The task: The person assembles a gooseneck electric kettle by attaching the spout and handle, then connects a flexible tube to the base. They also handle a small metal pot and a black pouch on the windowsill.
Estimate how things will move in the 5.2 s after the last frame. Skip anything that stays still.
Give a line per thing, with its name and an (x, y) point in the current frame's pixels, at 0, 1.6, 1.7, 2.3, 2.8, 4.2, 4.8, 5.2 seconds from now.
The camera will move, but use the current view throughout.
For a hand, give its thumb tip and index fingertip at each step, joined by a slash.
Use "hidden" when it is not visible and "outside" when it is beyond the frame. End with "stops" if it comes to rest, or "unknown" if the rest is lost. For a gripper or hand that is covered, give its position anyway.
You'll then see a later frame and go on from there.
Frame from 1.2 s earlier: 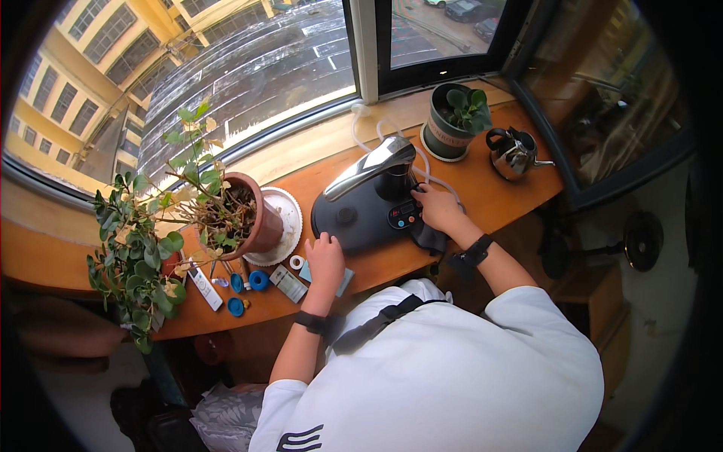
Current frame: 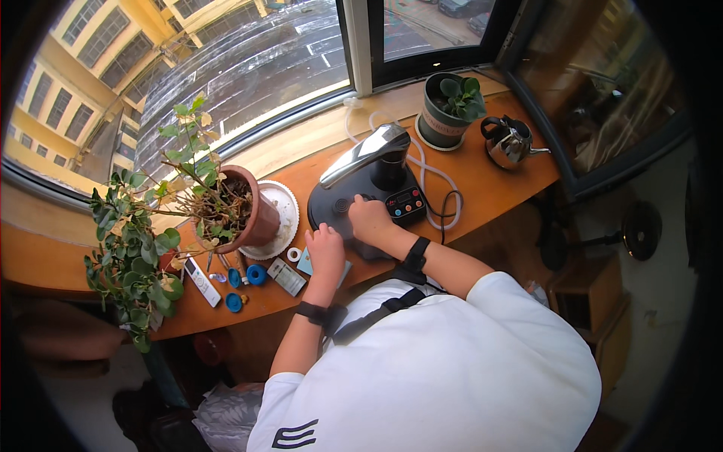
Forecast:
dark gray cleaning cloth: (364, 245) (373, 235) (374, 232) (419, 238) (410, 252) (433, 192) (415, 204) (413, 196)
chrome swivel spout: (366, 153) (366, 153) (366, 153) (366, 153) (366, 153) (362, 147) (358, 140) (360, 147)
left hand: (333, 239)/(331, 232) (335, 238)/(333, 231) (335, 238)/(334, 231) (327, 264)/(324, 243) (333, 252)/(333, 235) (337, 208)/(332, 171) (331, 182)/(314, 144) (341, 175)/(318, 144)
right hand: (363, 224)/(362, 215) (360, 208)/(362, 187) (360, 203)/(364, 179) (421, 215)/(406, 191) (403, 233)/(381, 220) (426, 163)/(413, 140) (417, 188)/(413, 156) (406, 174)/(403, 139)

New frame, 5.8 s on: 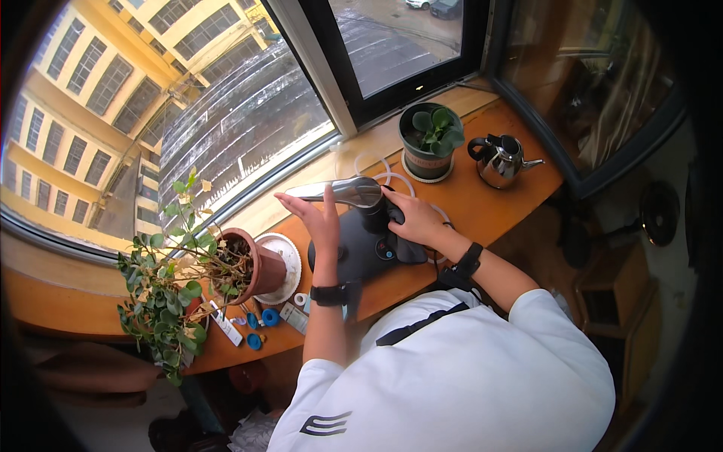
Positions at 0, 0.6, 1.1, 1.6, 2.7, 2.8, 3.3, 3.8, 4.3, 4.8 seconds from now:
dark gray cleaning cloth: (407, 243) (409, 245) (414, 247) (406, 258) (451, 221) (420, 220) (428, 222) (490, 215) (470, 190) (470, 190)
chrome swivel spout: (339, 191) (347, 184) (347, 214) (341, 223) (336, 215) stops
translucent flexible tube: (398, 176) (398, 176) (398, 176) (398, 176) (398, 176) (398, 176) (398, 176) (398, 176) (398, 176) (401, 223)
black power cord: (435, 260) (435, 260) (435, 260) (435, 260) (435, 260) (435, 260) (435, 260) (451, 221) (443, 234) (438, 264)
left hand: (325, 188)/(277, 192) (335, 169)/(319, 144) (341, 242)/(321, 213) (338, 246)/(320, 228) (355, 296)/(355, 263) (355, 296)/(355, 263) (362, 290)/(356, 262) (440, 262)/(436, 256) (428, 247)/(425, 237) (390, 264)/(379, 245)
right hand: (392, 223)/(383, 186) (389, 225)/(381, 191) (393, 229)/(383, 196) (383, 239)/(375, 203) (436, 208)/(422, 199) (403, 207)/(387, 199) (425, 202)/(414, 198) (494, 205)/(486, 192) (420, 210)/(418, 193) (426, 256)/(434, 245)

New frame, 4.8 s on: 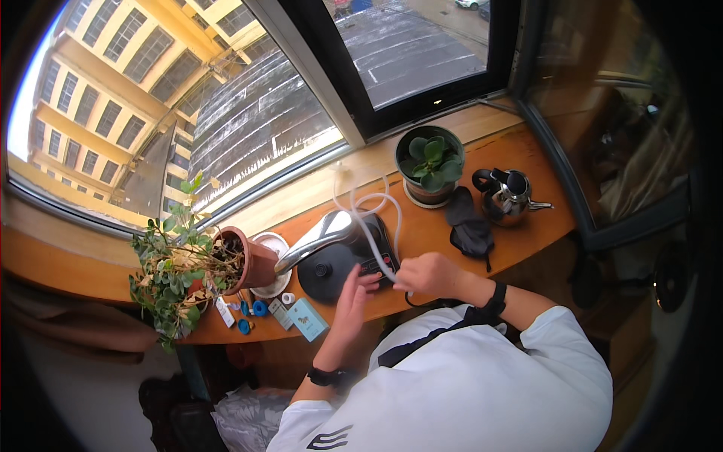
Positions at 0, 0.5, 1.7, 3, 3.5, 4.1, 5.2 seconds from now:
translucent flexible tube: (377, 252) (430, 251) (494, 309) (485, 281) (439, 296) (437, 277) (390, 323)
black power cord: (409, 297) (409, 282) (432, 266) (411, 296) (401, 302) (421, 290) (410, 320)
left hand: (363, 287)/(360, 265) (402, 304)/(420, 286) (427, 313)/(428, 287) (395, 301)/(400, 287) (388, 325)/(389, 305) (413, 314)/(415, 309) (393, 342)/(402, 324)
right hand: (400, 286)/(410, 278) (424, 202)/(397, 211) (551, 276)/(548, 274) (505, 321)/(504, 329) (404, 308)/(405, 309) (416, 319)/(422, 317) (404, 331)/(402, 319)

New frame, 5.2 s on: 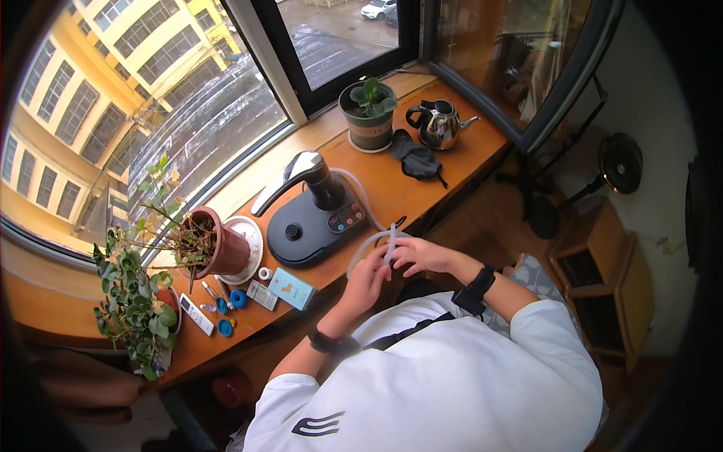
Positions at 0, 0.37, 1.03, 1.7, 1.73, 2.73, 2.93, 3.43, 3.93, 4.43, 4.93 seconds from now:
translucent flexible tube: (378, 236) (390, 238) (380, 247) (384, 265) (384, 265) (390, 269) (386, 267) (391, 265) (391, 269) (385, 268) (385, 272)
black power cord: (399, 223) (399, 223) (399, 223) (396, 230) (394, 230) (392, 229) (387, 242) (388, 221) (390, 222) (392, 234) (391, 245)
left hand: (387, 268)/(388, 247) (374, 261)/(386, 270) (400, 297)/(389, 295) (385, 251)/(387, 243) (385, 252)/(387, 243) (385, 254)/(380, 232) (385, 251)/(384, 236) (371, 250)/(373, 241) (379, 249)/(376, 240) (378, 236)/(374, 229) (381, 242)/(382, 229)
right hand: (394, 256)/(386, 252) (394, 274)/(398, 270) (391, 245)/(395, 248) (397, 232)/(408, 226) (396, 233)/(406, 226) (396, 233)/(389, 222) (393, 232)/(386, 222) (393, 225)/(386, 218) (392, 226)/(385, 230) (393, 243)/(388, 237) (392, 251)/(388, 247)

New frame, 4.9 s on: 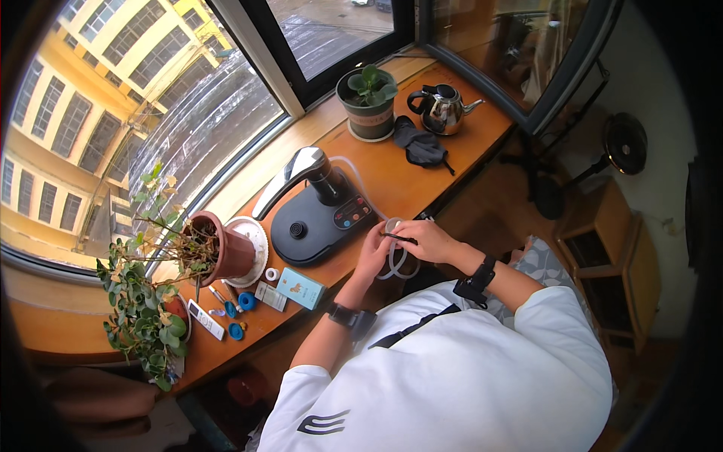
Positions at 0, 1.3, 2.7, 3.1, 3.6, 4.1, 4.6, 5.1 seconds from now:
translucent flexible tube: (395, 264) (391, 255) (417, 186) (415, 191) (438, 169) stops
black power cord: (400, 237) (405, 191) (405, 191) (402, 194) (399, 204) (305, 235) (291, 255) (319, 192)
left hand: (390, 234)/(389, 220) (397, 266)/(386, 241) (446, 245)/(445, 244) (394, 197)/(394, 192) (390, 225)/(388, 222) (299, 228)/(300, 234) (289, 263)/(292, 249) (342, 234)/(335, 244)
right hand: (401, 244)/(397, 240) (398, 266)/(390, 241) (417, 226)/(405, 216) (436, 212)/(423, 220) (465, 168)/(464, 173) (467, 161)/(466, 165) (464, 163)/(463, 168) (458, 164)/(459, 168)

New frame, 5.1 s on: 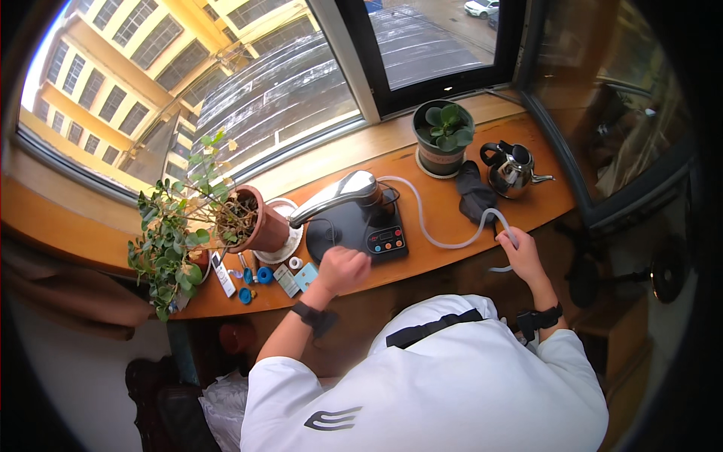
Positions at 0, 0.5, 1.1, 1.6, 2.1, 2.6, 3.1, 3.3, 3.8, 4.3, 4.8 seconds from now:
dark gray cleaning cloth: (476, 194) (476, 194) (468, 186) (399, 277) (386, 293) (388, 262) (393, 214) (401, 202) (437, 191) (364, 283) (482, 157)
translucent flexible tube: (480, 228) (448, 248) (418, 276) (404, 225) (388, 243) (373, 290) (368, 276) (370, 269) (364, 257) (349, 309) (375, 247)
left hand: (368, 259)/(358, 265) (372, 277)/(379, 279) (388, 298)/(388, 314) (380, 308)/(381, 305) (376, 315)/(374, 308) (356, 332)/(354, 328) (343, 336)/(341, 334) (339, 336)/(337, 334) (328, 315)/(325, 313) (350, 322)/(338, 322) (316, 333)/(314, 338)
right hand: (502, 235)/(502, 238) (474, 289)/(461, 288) (473, 209)/(475, 184) (426, 292)/(402, 261) (392, 303)/(386, 287) (392, 261)/(388, 251) (398, 207)/(395, 205) (407, 200)/(403, 194) (457, 184)/(444, 176) (385, 293)/(363, 272) (481, 165)/(485, 140)

